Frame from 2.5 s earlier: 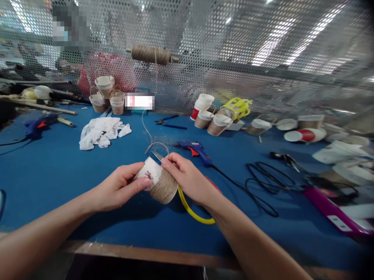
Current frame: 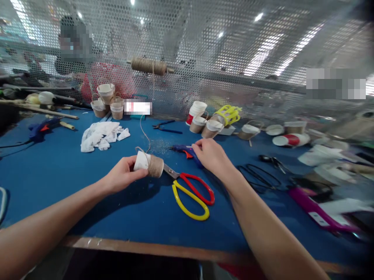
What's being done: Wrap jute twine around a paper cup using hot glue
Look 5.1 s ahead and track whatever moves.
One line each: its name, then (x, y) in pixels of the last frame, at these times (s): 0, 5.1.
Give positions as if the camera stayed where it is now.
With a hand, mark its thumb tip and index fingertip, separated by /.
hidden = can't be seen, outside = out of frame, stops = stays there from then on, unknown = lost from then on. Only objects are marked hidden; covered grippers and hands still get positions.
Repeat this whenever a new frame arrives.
blue hot glue gun: (190, 151) (194, 178)
right hand: (192, 145)/(193, 149) (187, 181)/(185, 188)

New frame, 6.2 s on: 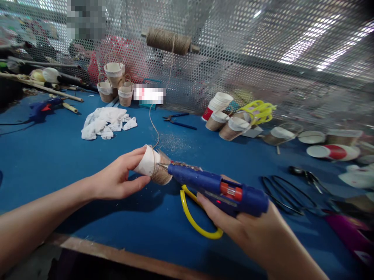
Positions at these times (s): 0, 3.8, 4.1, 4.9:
blue hot glue gun: hidden (225, 190) (225, 190) (219, 173)

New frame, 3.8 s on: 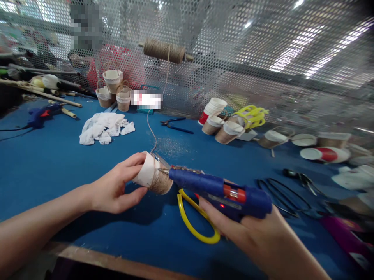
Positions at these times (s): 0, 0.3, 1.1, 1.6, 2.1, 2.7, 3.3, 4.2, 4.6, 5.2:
white paper cup partly wrapped in twine: (154, 173) (154, 174) (153, 173) (155, 175) (153, 174) (159, 189) (158, 195) (158, 197) (158, 195) (153, 170)
blue hot glue gun: (221, 194) (220, 193) (215, 177) (212, 168) (203, 150) (203, 157) stops
strand of jute twine: (155, 140) (155, 140) (155, 140) (155, 140) (155, 140) (153, 150) (168, 147) (160, 150) (159, 149) (155, 137)
left hand: (144, 188)/(159, 184) (145, 187)/(161, 182) (145, 185)/(158, 182) (145, 186)/(156, 185) (146, 186)/(156, 185) (147, 206)/(156, 207) (152, 205)/(160, 200) (146, 210)/(153, 209) (146, 207)/(151, 208) (144, 188)/(155, 179)

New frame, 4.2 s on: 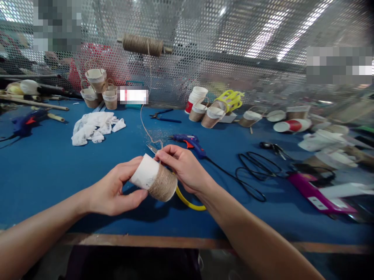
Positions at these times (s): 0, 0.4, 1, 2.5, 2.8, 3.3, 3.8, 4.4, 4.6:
white paper cup partly wrapped in twine: (154, 178) (154, 177) (147, 157) (151, 161) (150, 160) (146, 163) (145, 169) (148, 158) (147, 157)
strand of jute twine: (151, 140) (150, 139) (145, 129) (145, 129) (145, 129) (145, 129) (139, 132) (136, 128) (136, 128)
left hand: (145, 190)/(151, 188) (145, 188)/(149, 187) (141, 174)/(149, 164) (150, 173)/(153, 158) (150, 173)/(153, 157) (123, 137)/(122, 149) (132, 152)/(141, 155) (148, 170)/(150, 158) (149, 172)/(152, 158)
right hand: (156, 153)/(159, 158) (152, 155)/(158, 160) (159, 154)/(152, 151) (156, 175)/(156, 152) (155, 173)/(156, 150) (154, 174)/(153, 152) (154, 180)/(151, 157) (153, 170)/(157, 149) (151, 171)/(156, 150)

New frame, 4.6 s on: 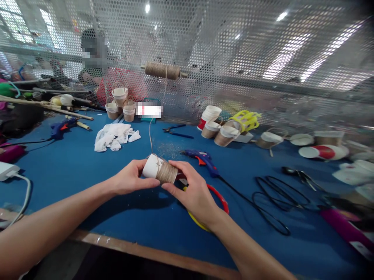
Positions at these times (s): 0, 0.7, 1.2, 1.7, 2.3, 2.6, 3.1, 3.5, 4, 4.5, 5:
blue hot glue gun: (202, 158) (200, 158) (202, 156) (203, 177) (198, 185) (197, 186) (195, 190) (201, 184) (203, 185) (205, 176) (204, 182)
left hand: (161, 185)/(164, 172) (157, 178)/(159, 173) (157, 179)/(161, 173) (157, 181)/(160, 176) (158, 180)/(164, 171) (158, 179)/(163, 173) (158, 180)/(161, 176) stops
right hand: (163, 184)/(169, 164) (202, 158)/(204, 157) (195, 164)/(196, 167) (189, 186)/(196, 193) (187, 190)/(191, 195) (188, 193)/(191, 198) (187, 194)/(190, 201) (190, 190)/(192, 194) (191, 189)/(195, 195) (192, 185)/(203, 196) (192, 189)/(196, 195)

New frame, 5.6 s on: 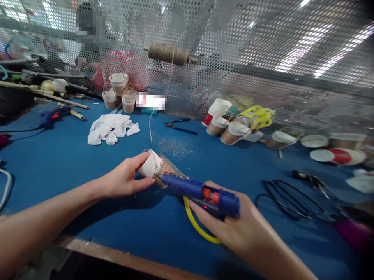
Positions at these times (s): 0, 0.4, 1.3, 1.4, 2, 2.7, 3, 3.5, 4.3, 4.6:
white paper cup partly wrapped in twine: (153, 166) (154, 167) (158, 171) (159, 171) (154, 167) (158, 170) (159, 172) (162, 179) (163, 183) (163, 184)
blue hot glue gun: (202, 194) (204, 193) (217, 180) (217, 181) (208, 192) (209, 150) (203, 150) (201, 155) stops
strand of jute twine: (151, 135) (151, 135) (151, 135) (151, 135) (151, 135) (151, 135) (151, 135) (151, 135) (171, 139) (166, 145)
left hand: (155, 179)/(159, 167) (155, 179)/(159, 168) (154, 183)/(159, 172) (154, 183)/(158, 173) (155, 180)/(160, 167) (154, 181)/(158, 170) (153, 184)/(156, 177) (154, 192)/(157, 192) (156, 195)/(160, 182) (156, 197)/(160, 185)
right hand: (190, 198)/(195, 206) (191, 198)/(192, 202) (199, 189)/(207, 201) (199, 189)/(208, 201) (192, 197)/(194, 202) (202, 152)/(203, 160) (199, 154)/(201, 155) (172, 147)/(165, 167) (190, 156)/(186, 159) (192, 178)/(186, 176)

